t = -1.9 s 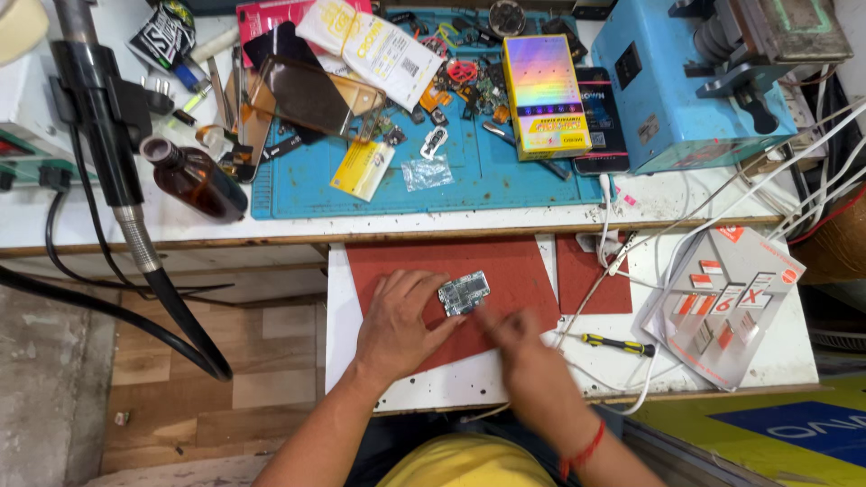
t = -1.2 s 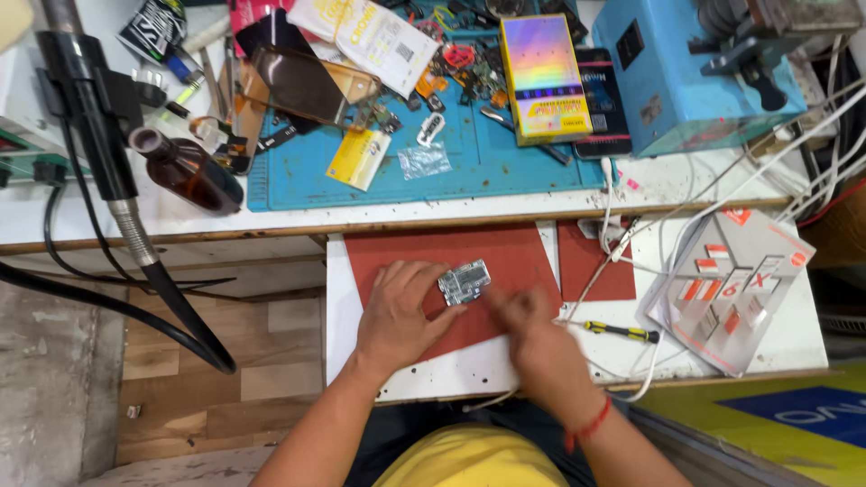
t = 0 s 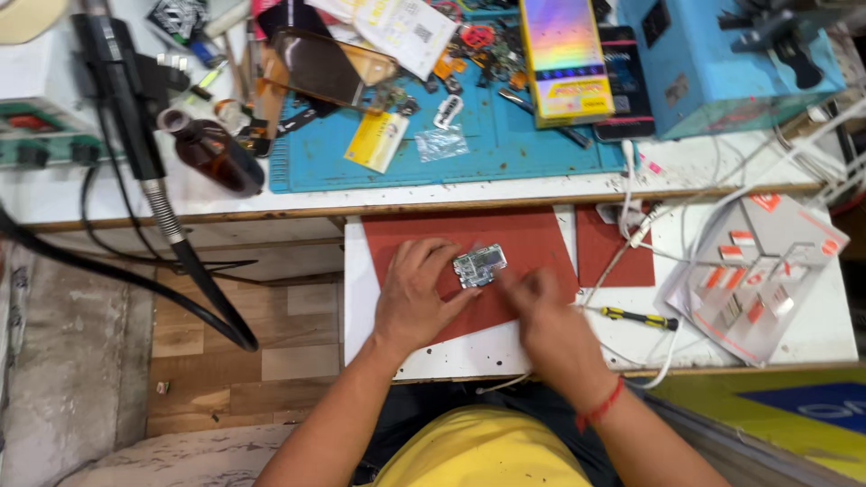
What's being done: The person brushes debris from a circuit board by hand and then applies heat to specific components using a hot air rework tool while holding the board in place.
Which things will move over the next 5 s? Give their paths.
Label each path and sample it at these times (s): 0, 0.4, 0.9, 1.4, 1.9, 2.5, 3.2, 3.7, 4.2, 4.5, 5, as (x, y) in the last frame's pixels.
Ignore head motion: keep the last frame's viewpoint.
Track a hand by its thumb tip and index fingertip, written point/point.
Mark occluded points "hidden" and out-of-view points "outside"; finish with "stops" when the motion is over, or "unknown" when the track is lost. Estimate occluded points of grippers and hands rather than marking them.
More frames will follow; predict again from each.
purple cleaning toothbrush: (497, 272) (508, 254) (506, 270) (515, 257) (508, 261) (483, 273) (494, 274) (504, 263) (491, 244) (477, 279) (495, 280)
right hand: (530, 312)/(501, 269) (543, 298)/(522, 255) (533, 313)/(507, 267) (552, 310)/(529, 260) (545, 312)/(515, 267) (529, 320)/(488, 274) (537, 320)/(498, 275) (540, 304)/(509, 262) (533, 283)/(500, 247) (531, 312)/(487, 279) (541, 334)/(506, 281)

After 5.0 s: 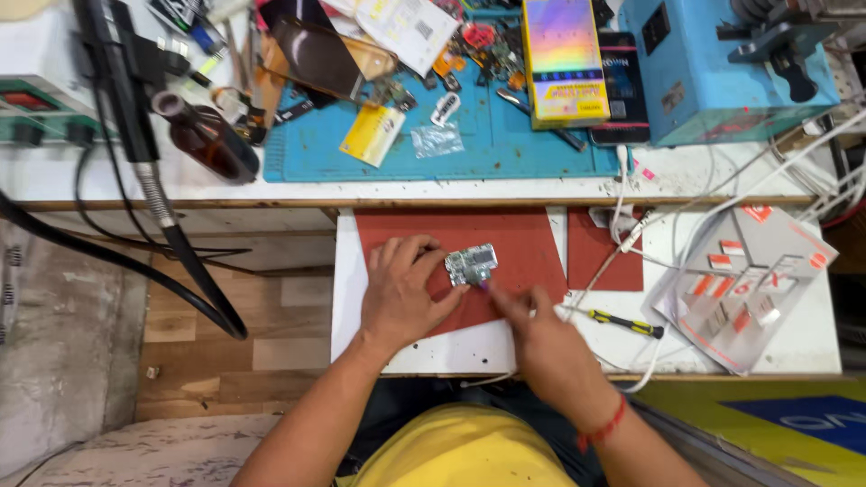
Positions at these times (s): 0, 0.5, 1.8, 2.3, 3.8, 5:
purple cleaning toothbrush: (483, 281) (490, 270) (496, 268) (492, 253) (482, 270) (498, 249)
right hand: (526, 335)/(493, 283) (524, 320)/(496, 270) (530, 315)/(504, 269) (527, 298)/(503, 257) (523, 309)/(489, 267) (540, 296)/(513, 251)

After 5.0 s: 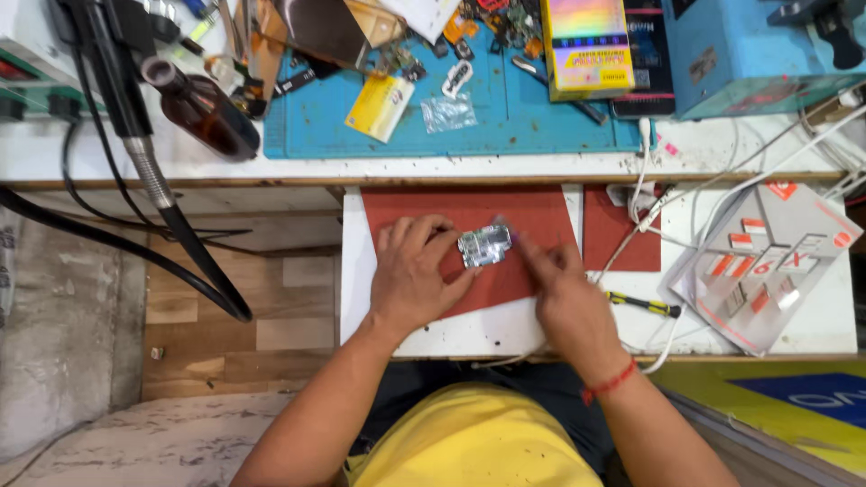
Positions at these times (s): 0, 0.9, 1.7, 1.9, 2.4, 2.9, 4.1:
purple cleaning toothbrush: (510, 234) (488, 253) (499, 251) (511, 237) (505, 258) (501, 226) (498, 243)
left hand: (474, 275)/(459, 237) (475, 269)/(458, 223) (480, 266)/(464, 228) (480, 267)/(463, 230) (477, 271)/(460, 238) (476, 273)/(455, 238) (457, 271)/(455, 232)
right hand: (553, 283)/(526, 236) (532, 296)/(501, 254) (539, 289)/(505, 250) (549, 278)/(520, 240) (537, 308)/(509, 256) (530, 279)/(515, 235) (540, 276)/(510, 239)

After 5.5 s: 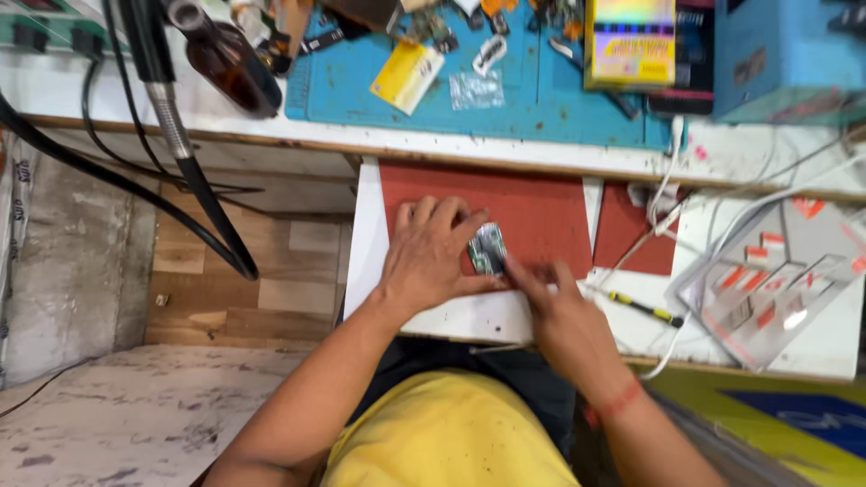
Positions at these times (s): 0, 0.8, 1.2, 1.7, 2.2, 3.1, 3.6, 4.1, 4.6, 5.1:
small green circuit board: (486, 250) (493, 229) stops
purple cleaning toothbrush: (502, 254) (533, 248) (494, 248) (512, 242) (505, 241) (516, 229) (502, 233) (498, 248) (505, 243) (519, 235)
left hand: (501, 289)/(486, 218) (503, 257)/(473, 204) (486, 256)/(471, 214) (486, 255)/(469, 220) stops
right hand: (535, 303)/(511, 260) (556, 296)/(542, 252) (528, 296)/(503, 249) (542, 293)/(517, 242) (541, 285)/(515, 238) (547, 281)/(527, 233) (533, 281)/(511, 233) (537, 299)/(507, 249) (544, 296)/(516, 243) (549, 287)/(532, 236)

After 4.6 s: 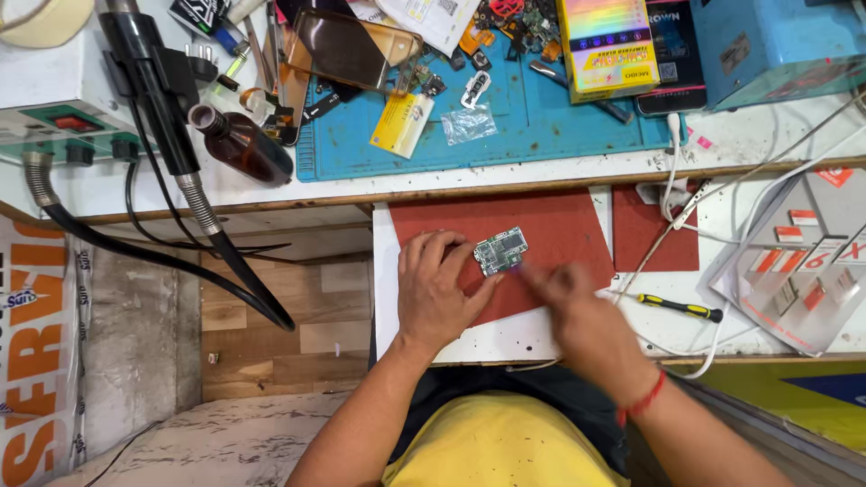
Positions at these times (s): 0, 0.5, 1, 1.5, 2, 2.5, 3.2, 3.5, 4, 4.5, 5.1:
purple cleaning toothbrush: (517, 265) (529, 256) (527, 251) (502, 271) (488, 272) (494, 267) (501, 270) (507, 270) (502, 258) (514, 262) (522, 248)
right hand: (564, 312)/(527, 264) (567, 303)/(542, 255) (562, 299)/(538, 249) (546, 317)/(511, 277) (542, 312)/(501, 275) (541, 307)/(506, 272) (538, 308)/(509, 271) (544, 313)/(513, 274) (546, 301)/(512, 264) (549, 306)/(522, 267) (558, 284)/(532, 248)

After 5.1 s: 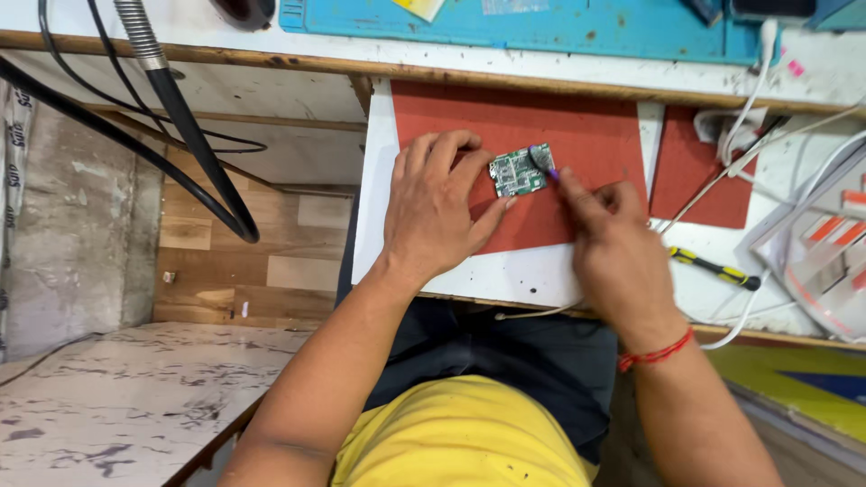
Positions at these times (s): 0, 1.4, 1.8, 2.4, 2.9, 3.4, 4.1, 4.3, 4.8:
small green circuit board: (521, 170) (521, 163) (522, 161) (518, 167) (523, 166) (524, 163) (527, 156) (524, 161) (530, 153)
purple cleaning toothbrush: (551, 170) (536, 176) (547, 192) (550, 157) (538, 175) (523, 187) (522, 169) (537, 175) (521, 186)
right hand: (588, 220)/(563, 172) (580, 240)/(547, 176) (581, 253)/(558, 204) (581, 205)/(557, 154) (580, 225)/(547, 172) (574, 237)/(535, 190) (576, 227)/(534, 173) (582, 226)/(544, 179) (576, 237)/(535, 190)

